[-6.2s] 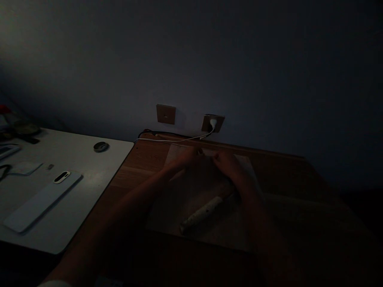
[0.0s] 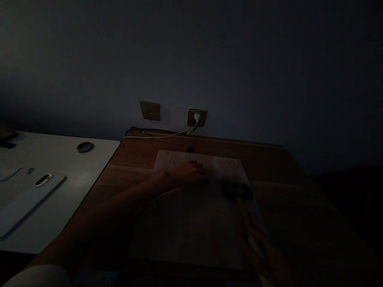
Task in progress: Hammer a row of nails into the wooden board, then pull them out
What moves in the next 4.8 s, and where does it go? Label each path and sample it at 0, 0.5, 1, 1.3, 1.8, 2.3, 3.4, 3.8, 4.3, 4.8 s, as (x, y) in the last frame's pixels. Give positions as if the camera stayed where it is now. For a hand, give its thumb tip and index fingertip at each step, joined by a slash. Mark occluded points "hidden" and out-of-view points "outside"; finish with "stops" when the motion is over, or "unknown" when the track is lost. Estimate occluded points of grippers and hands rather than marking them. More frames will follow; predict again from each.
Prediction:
mallet with black head and pale handle: (247, 226) (250, 210) (205, 185) (205, 183) (203, 176) (199, 173) (226, 179) (227, 184) (225, 184) (220, 184)
small metal nail: hidden (194, 163) (176, 162) (175, 163) (176, 162) (176, 162) (175, 163) (175, 163) hidden hidden
left hand: (201, 178)/(204, 179) (190, 168)/(194, 166) (171, 161)/(175, 160) (171, 163)/(174, 162) (172, 164)/(175, 162) (173, 165)/(175, 153) (206, 182)/(208, 176) (205, 184)/(208, 183) (180, 162)/(183, 161) (180, 163)/(183, 163)
right hand: (242, 217)/(233, 216) (241, 200)/(240, 190) (193, 177)/(191, 167) (188, 175)/(189, 176) (188, 166)/(191, 172) (185, 165)/(189, 171) (211, 167)/(214, 173) (211, 169)/(214, 175) (208, 167)/(211, 172) (204, 168)/(207, 172)

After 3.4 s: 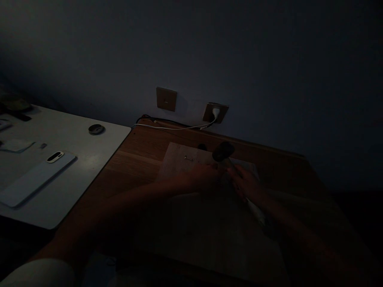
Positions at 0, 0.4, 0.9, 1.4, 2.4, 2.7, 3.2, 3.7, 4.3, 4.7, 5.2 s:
mallet with black head and pale handle: (242, 184) (242, 189) (241, 189) (236, 188) (226, 186) (234, 190) stops
left hand: (216, 183)/(219, 176) (215, 184)/(219, 184) (191, 157)/(194, 157) (191, 159)/(194, 159) (190, 162)/(196, 149) (195, 171)/(198, 159) (200, 174)/(199, 173) (193, 170)/(198, 170) (197, 166)/(199, 166) (195, 160)/(200, 159) (197, 161)/(200, 162)
right hand: (226, 168)/(227, 174) (225, 171)/(226, 177) (224, 168)/(224, 173) (219, 168)/(220, 173) (207, 171)/(209, 177) (215, 172)/(216, 177) (217, 173)/(219, 179) stops

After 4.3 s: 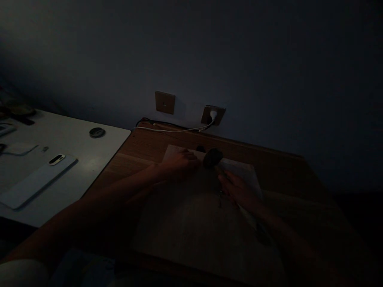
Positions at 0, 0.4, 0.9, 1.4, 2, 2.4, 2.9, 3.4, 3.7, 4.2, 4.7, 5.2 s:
mallet with black head and pale handle: (233, 192) (233, 193) (233, 192) (231, 191) (246, 196) (246, 196) (245, 198) (243, 196) (241, 192) (249, 198) (254, 200) (252, 200)
left hand: (195, 168)/(198, 168) (193, 162)/(199, 161) (195, 163)/(199, 163) (195, 164)/(202, 150) (205, 171)/(211, 168) (220, 185)/(221, 188) (205, 163)/(210, 164) (203, 163)/(207, 163) (202, 163)/(209, 149) (208, 167)/(213, 159) (232, 189)/(230, 193) (210, 164)/(214, 164)
right hand: (216, 175)/(219, 181) (216, 176)/(219, 182) (217, 175)/(218, 180) (213, 176)/(213, 180) (228, 177)/(228, 181) (229, 178)/(227, 181) (228, 178)/(230, 184) (226, 177)/(228, 182) (223, 174)/(224, 180) (230, 178)/(230, 181) (235, 177)/(235, 182) (234, 179)/(237, 184)

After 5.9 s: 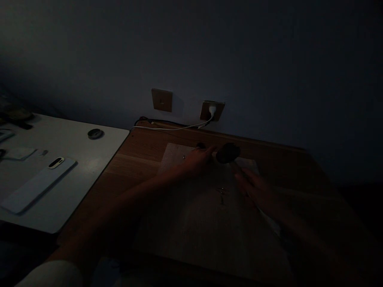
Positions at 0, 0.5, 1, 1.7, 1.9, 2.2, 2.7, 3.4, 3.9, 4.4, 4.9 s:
mallet with black head and pale handle: (252, 194) (260, 200) (260, 203) (265, 202) (265, 203) (265, 202) (265, 203) (264, 206) (271, 211) stops
small metal nail: hidden hidden hidden (229, 177) (227, 164) (224, 162) (224, 163) stops
left hand: (210, 163)/(218, 146) (217, 173)/(221, 167) (221, 194)/(221, 194) (221, 182)/(224, 185) (221, 166)/(226, 167) (219, 162)/(223, 163) (222, 165)/(224, 164) (220, 165)/(226, 155) (218, 197)/(221, 200) (228, 164)/(230, 165) (229, 164)/(231, 165)
right hand: (233, 174)/(232, 178) (240, 179)/(241, 183) (242, 179)/(242, 185) (248, 178)/(247, 183) (248, 179)/(248, 183) (247, 178)/(247, 183) (247, 178)/(246, 182) (244, 182)/(243, 186) (251, 183)/(252, 190) (253, 181)/(251, 185) (253, 181)/(250, 185)

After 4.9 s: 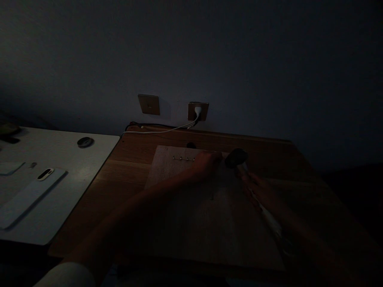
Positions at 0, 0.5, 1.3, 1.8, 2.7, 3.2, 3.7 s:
mallet with black head and pale handle: (257, 199) (258, 197) (259, 197) (269, 208) (267, 207) (268, 204) (267, 202)
small metal nail: (212, 197) (212, 197) (212, 197) (219, 183) (228, 163) stops
left hand: (217, 161)/(220, 162) (218, 162)/(221, 162) (216, 163)/(221, 154) (212, 192)/(218, 195) (228, 163)/(233, 161) (228, 164)/(230, 163) (227, 165)/(231, 152)
right hand: (239, 175)/(238, 179) (240, 174)/(238, 176) (236, 175)/(240, 180) (248, 183)/(252, 190) (250, 182)/(252, 191) (250, 179)/(252, 185) (246, 178)/(250, 182)

